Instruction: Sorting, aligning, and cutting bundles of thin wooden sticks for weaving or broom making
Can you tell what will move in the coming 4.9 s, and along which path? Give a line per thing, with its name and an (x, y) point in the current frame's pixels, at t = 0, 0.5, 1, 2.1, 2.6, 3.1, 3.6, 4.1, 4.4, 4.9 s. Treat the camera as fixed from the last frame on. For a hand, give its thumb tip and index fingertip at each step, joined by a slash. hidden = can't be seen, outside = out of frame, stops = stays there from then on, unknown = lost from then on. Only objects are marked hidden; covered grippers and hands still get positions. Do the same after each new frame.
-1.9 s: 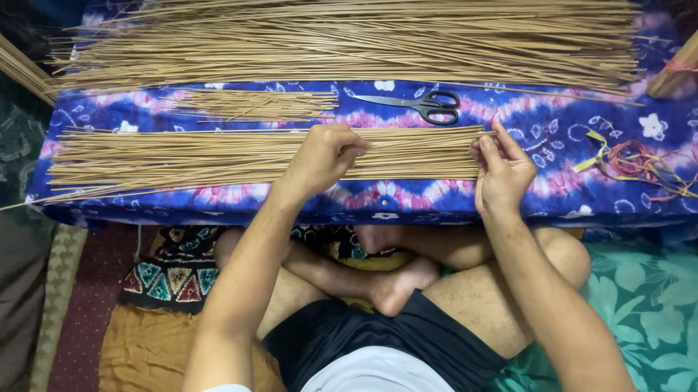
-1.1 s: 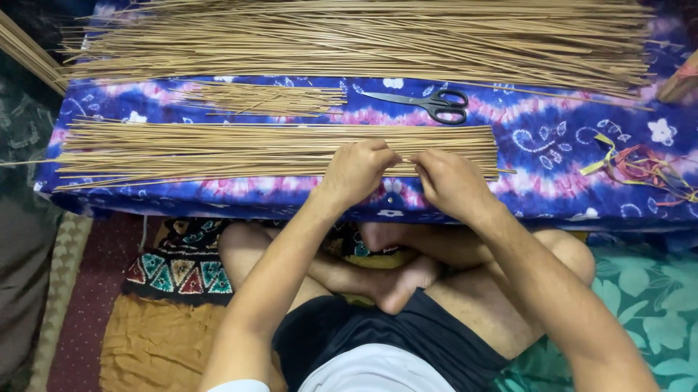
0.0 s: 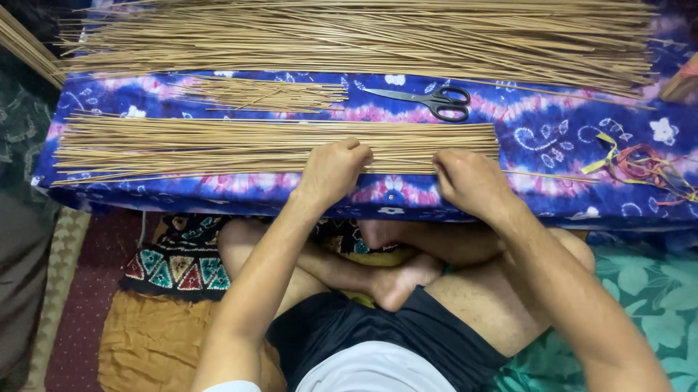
black-handled scissors: (432, 101) (432, 101) (432, 101) (432, 101) (432, 101) (432, 101) (432, 101) (437, 101) (442, 96) (425, 115)
long thin wooden stick: (329, 162) (383, 162) (475, 188) (527, 195) (518, 233) (461, 201) (452, 215) (451, 219) (453, 221) (463, 234)
left hand: (365, 158)/(364, 159) (362, 160)/(359, 160) (383, 169)/(378, 167) (364, 157)/(371, 135) (388, 173)/(397, 146) (381, 156)/(374, 149) (381, 147)/(390, 131) (374, 148)/(386, 139) stops
right hand: (442, 168)/(439, 167) (445, 173)/(441, 170) (415, 180)/(411, 176) (454, 176)/(449, 177) (423, 187)/(413, 183) (431, 174)/(416, 173) (413, 179)/(401, 173) (462, 111)/(461, 98) (470, 109)/(473, 93) (436, 141)/(457, 121)

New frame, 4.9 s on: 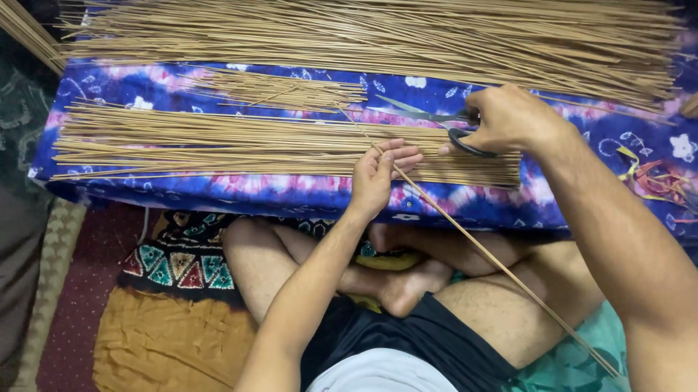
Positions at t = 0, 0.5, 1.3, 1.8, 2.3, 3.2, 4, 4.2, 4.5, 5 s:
black-handled scissors: (449, 121) (419, 145) (422, 139) (422, 134) (414, 131) (442, 101) (445, 108) stops
long thin wooden stick: (473, 241) (477, 242) (474, 239) (477, 242) (475, 242) (486, 256) (488, 205) (481, 189) (514, 177) (519, 167)
left hand: (387, 151)/(400, 139) (387, 152)/(400, 144) (390, 154)/(405, 144) (395, 155)/(405, 145) (390, 158)/(402, 142) (392, 154)/(402, 144) (320, 120)/(328, 107) (274, 115)/(278, 101) (315, 120)/(279, 83) (358, 156)/(362, 161)
right hand: (454, 146)/(474, 127) (432, 156)/(449, 143) (439, 149)/(458, 133) (460, 147)/(455, 129) (433, 140)/(453, 131) (445, 106)/(469, 91) (420, 174)/(417, 188) (431, 177)/(429, 186) (429, 162)/(424, 163) (439, 164)/(437, 164)

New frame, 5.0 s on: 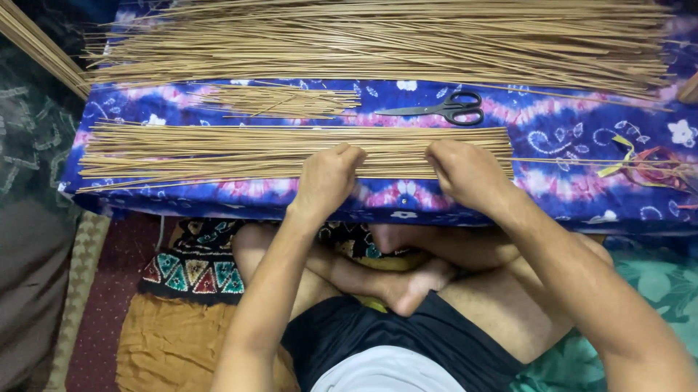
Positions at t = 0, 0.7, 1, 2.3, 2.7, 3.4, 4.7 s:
long thin wooden stick: (513, 160) (408, 157) (380, 157) (309, 136) hidden hidden hidden
left hand: (356, 158)/(360, 162) (364, 157)/(367, 161) (369, 155)/(370, 156) (372, 133)/(370, 135) (370, 140)/(370, 133) (376, 148)/(376, 128) (378, 150)/(378, 138)
right hand: (434, 161)/(433, 162) (434, 162)/(436, 164) (437, 161)/(441, 164) (520, 141)/(518, 133) (521, 142)/(523, 134) (488, 170)/(526, 126) (481, 178)/(519, 137)

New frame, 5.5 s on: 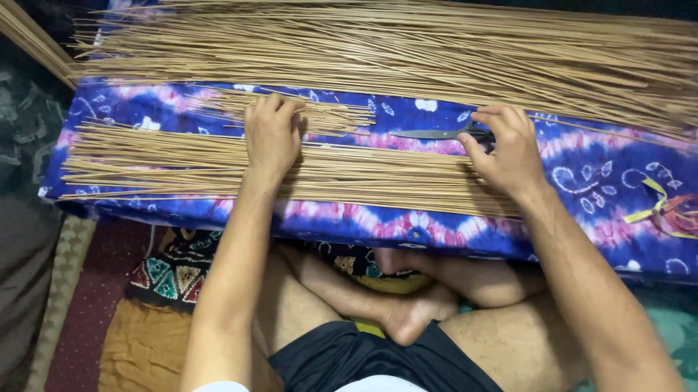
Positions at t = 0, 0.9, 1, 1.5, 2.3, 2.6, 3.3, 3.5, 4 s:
long thin wooden stick: hidden (411, 93) (411, 94) (403, 134) (415, 186) (374, 171) (278, 155) (269, 150) (274, 151)
left hand: (296, 117)/(302, 109) (313, 120)/(318, 117) (316, 122)/(321, 117) (382, 145)/(388, 130) (402, 188)/(405, 194) (362, 170)/(368, 178) (409, 172)/(411, 180) (410, 161)/(409, 168) (403, 164)/(401, 159)
right hand: (461, 137)/(470, 116) (429, 83)/(432, 82) (430, 82)/(433, 83) (425, 143)/(424, 142) (444, 194)/(443, 191) (488, 187)/(486, 182) (468, 188)/(467, 182) (505, 181)/(504, 174) (520, 176)/(519, 169)

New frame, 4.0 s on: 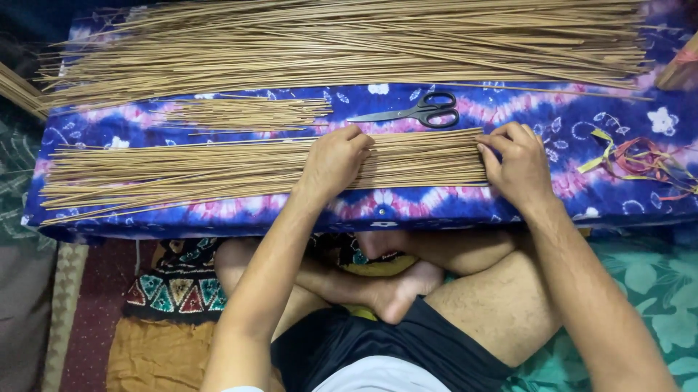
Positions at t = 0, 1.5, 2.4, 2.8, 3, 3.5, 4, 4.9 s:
long thin wooden stick: (242, 156) (246, 176) (276, 175) (300, 180) (321, 177) (387, 184) (406, 179) (470, 207)
left hand: (367, 153)/(364, 148) (361, 159)/(362, 161) (359, 173)/(356, 175) (377, 180)/(383, 158) (370, 183)/(370, 155) (379, 185)/(384, 152) (349, 173)/(349, 143) (361, 174)/(365, 144)
right hand: (482, 149)/(480, 142) (496, 146)/(514, 126) (445, 182)/(438, 178) (406, 189)/(400, 181) (422, 186)/(415, 179) (403, 194)/(400, 188) (424, 187)/(420, 181) (414, 196)/(406, 184)

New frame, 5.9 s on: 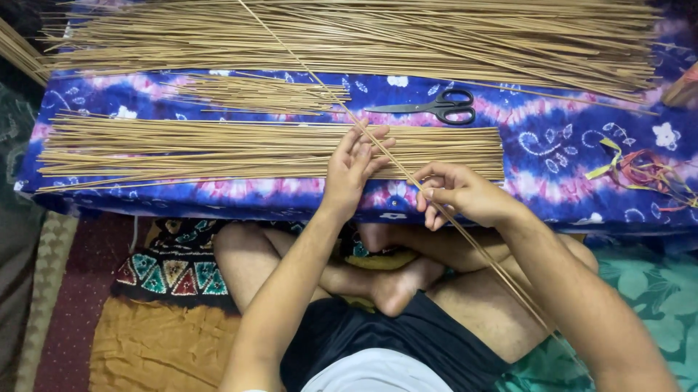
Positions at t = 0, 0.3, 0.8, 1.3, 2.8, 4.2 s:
black-handled scissors: (434, 108) (434, 108) (434, 108) (435, 106) (433, 112) (392, 125)
long thin wooden stick: (409, 177) (402, 184) (403, 187) (405, 196) (413, 207) (414, 213)
left hand: (367, 145)/(366, 119) (366, 144)/(367, 126) (362, 140)/(357, 128) (357, 141)/(351, 132) (366, 146)/(361, 133) (369, 151)/(367, 141)
right hand: (428, 192)/(411, 179) (422, 200)/(405, 189) (418, 197)/(403, 186) (456, 121)/(456, 113) (439, 139)/(468, 120) (408, 153)/(429, 126)

